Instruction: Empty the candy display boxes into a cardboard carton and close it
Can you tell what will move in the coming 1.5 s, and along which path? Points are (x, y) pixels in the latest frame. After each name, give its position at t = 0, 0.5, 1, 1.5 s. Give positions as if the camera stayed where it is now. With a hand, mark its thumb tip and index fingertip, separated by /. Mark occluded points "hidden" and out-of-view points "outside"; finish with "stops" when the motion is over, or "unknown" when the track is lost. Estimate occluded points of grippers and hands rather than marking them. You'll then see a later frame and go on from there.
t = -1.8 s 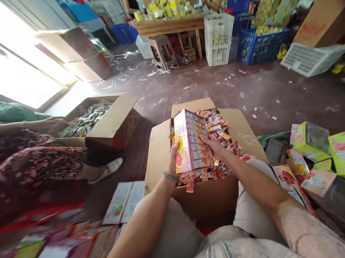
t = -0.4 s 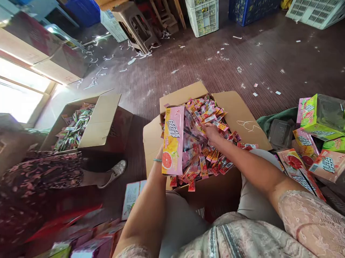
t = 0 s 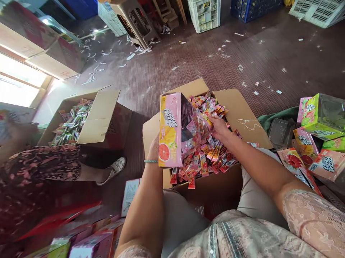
pink and yellow candy display box: (179, 130) (175, 121) (183, 116) (172, 110)
bunch of pink candy packets: (198, 132) (201, 133) (200, 140) (199, 137)
right hand: (204, 115)/(209, 120) (201, 114)/(204, 117) (204, 111)/(208, 118) (221, 97)/(220, 97)

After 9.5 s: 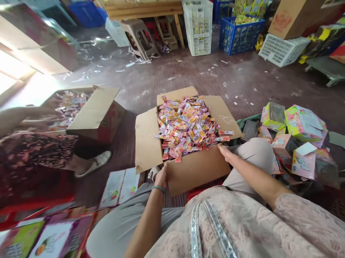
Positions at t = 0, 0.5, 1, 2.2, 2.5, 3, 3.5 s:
brown cardboard carton with red print: hidden (188, 137) (187, 135) (181, 124) (180, 123) (180, 118) (181, 117)

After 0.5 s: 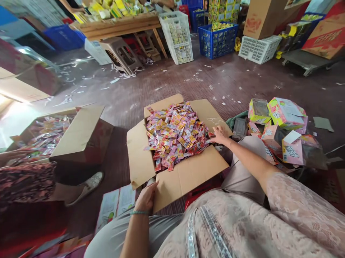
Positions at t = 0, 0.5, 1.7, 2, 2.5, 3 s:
brown cardboard carton with red print: (178, 143) (177, 142) (172, 133) (171, 132) (169, 127) (171, 126)
left hand: (162, 182)/(163, 180) (145, 181)/(151, 176) (158, 154)/(146, 157) (158, 143)/(146, 145) (159, 144)/(148, 144) (159, 146)/(149, 145)
right hand: (211, 142)/(213, 133) (201, 141)/(202, 139) (146, 107)/(150, 109) (169, 126)/(167, 121) (169, 97)/(170, 100) (182, 84)/(177, 97)

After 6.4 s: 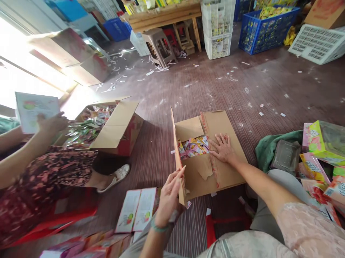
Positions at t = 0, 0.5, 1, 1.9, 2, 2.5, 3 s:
brown cardboard carton with red print: (202, 152) (206, 149) (204, 144) (195, 143) (194, 144) (193, 149) (189, 141)
left hand: (174, 180)/(179, 170) (215, 168)/(203, 157) (203, 179)/(195, 173) (177, 162)/(171, 159) (181, 161)/(171, 161) (180, 165)/(171, 163) (181, 175)/(170, 166)
right hand: (209, 152)/(209, 141) (210, 150)/(209, 141) (230, 153)/(237, 142) (201, 157)/(217, 147) (202, 159)/(216, 147) (199, 128)/(203, 117) (189, 110)/(199, 111)

